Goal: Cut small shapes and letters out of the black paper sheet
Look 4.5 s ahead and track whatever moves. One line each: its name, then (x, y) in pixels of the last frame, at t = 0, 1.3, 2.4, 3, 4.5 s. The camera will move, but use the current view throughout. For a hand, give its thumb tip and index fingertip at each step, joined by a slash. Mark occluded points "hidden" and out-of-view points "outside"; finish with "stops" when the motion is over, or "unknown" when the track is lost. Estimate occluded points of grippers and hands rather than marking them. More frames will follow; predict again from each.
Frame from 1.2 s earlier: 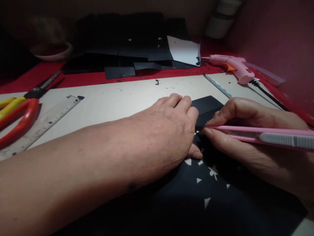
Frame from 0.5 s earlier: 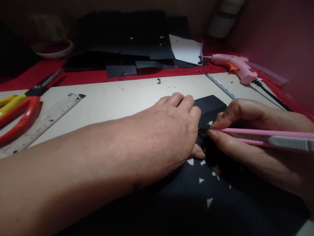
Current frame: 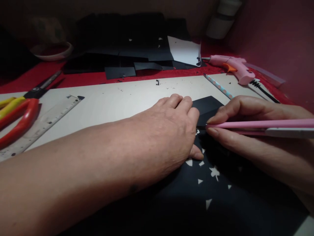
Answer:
pink craft knife: (265, 127) (268, 124) (265, 122) (285, 105) (300, 165)
left hand: (205, 155)/(186, 117) (204, 157)/(185, 118) (203, 155)/(183, 119) (186, 149)/(182, 123) (175, 129)/(180, 115)
right hand: (206, 129)/(214, 132) (203, 131)/(208, 128) (205, 133)/(210, 128) (220, 117)/(226, 122) (222, 138)/(216, 133)

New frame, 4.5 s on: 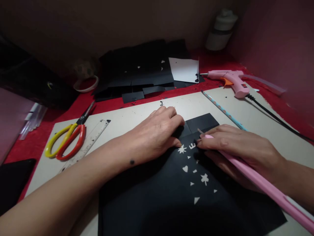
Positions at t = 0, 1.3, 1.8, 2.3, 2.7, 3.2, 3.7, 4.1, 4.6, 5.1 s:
pink craft knife: (255, 177) hidden hidden hidden (281, 177) (239, 199) (244, 226) (220, 222) (211, 222) (256, 218)
black paper sheet with cut-out shapes: (179, 187) (179, 187) (179, 187) (179, 187) (179, 187) (179, 187) (179, 187) (179, 187) (179, 187) (184, 169)
left hand: (177, 140)/(181, 128) (183, 131)/(185, 124) unknown

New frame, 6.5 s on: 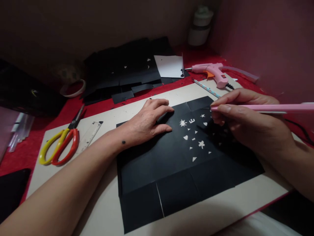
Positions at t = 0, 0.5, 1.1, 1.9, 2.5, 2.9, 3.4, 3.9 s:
pink craft knife: (265, 109) (266, 108) (266, 105) (239, 106) (228, 120) (232, 104) (238, 102) (269, 137)
left hand: (175, 130)/(173, 112) (173, 125)/(175, 110) (172, 122)/(175, 109) stops
right hand: (213, 107)/(216, 107) (211, 109)/(215, 106) (209, 109)/(215, 107) (179, 121)/(188, 123) (184, 124)/(188, 126) (194, 109)/(199, 108) (193, 111)/(198, 111) (234, 112)/(217, 111)

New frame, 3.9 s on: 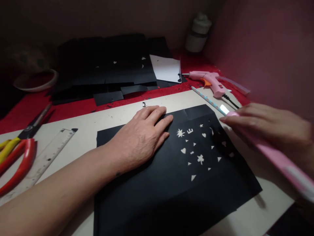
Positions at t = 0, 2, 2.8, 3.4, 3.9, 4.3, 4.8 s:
pink craft knife: (272, 156) (260, 145) (260, 145) (260, 145) hidden hidden hidden
light blue patterned pencil: (211, 102) hidden (270, 129) (231, 135) (224, 132) (223, 121) (233, 113)
left hand: (167, 131)/(171, 117) (166, 130)/(170, 117) (169, 141)/(168, 118) (168, 136)/(169, 118) (158, 118)/(160, 117) (167, 133)/(168, 126) (166, 132)/(169, 122)

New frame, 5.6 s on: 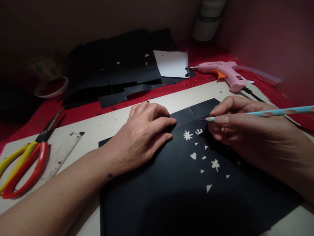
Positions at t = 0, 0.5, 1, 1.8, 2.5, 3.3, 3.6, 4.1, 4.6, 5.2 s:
light blue patterned pencil: (265, 113) (261, 115) (259, 112) (257, 114) (254, 114) (254, 117) (254, 117) (252, 117) stops
right hand: (209, 121)/(218, 119) (203, 120)/(215, 125) (201, 118)/(215, 128) (209, 122)/(215, 123) (203, 120)/(215, 129) (203, 125)/(211, 127) (206, 127)/(212, 127) (202, 124)/(212, 129) stops

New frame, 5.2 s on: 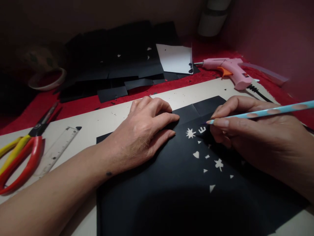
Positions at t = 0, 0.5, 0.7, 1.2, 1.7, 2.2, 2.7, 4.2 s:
light blue patterned pencil: (263, 113) (262, 113) (261, 113) (261, 111) (261, 109) (261, 109) (260, 109) (259, 105)
right hand: (210, 120)/(219, 125) (208, 120)/(217, 125) (209, 122)/(219, 126) (209, 119)/(221, 128) (210, 114)/(223, 127) stops

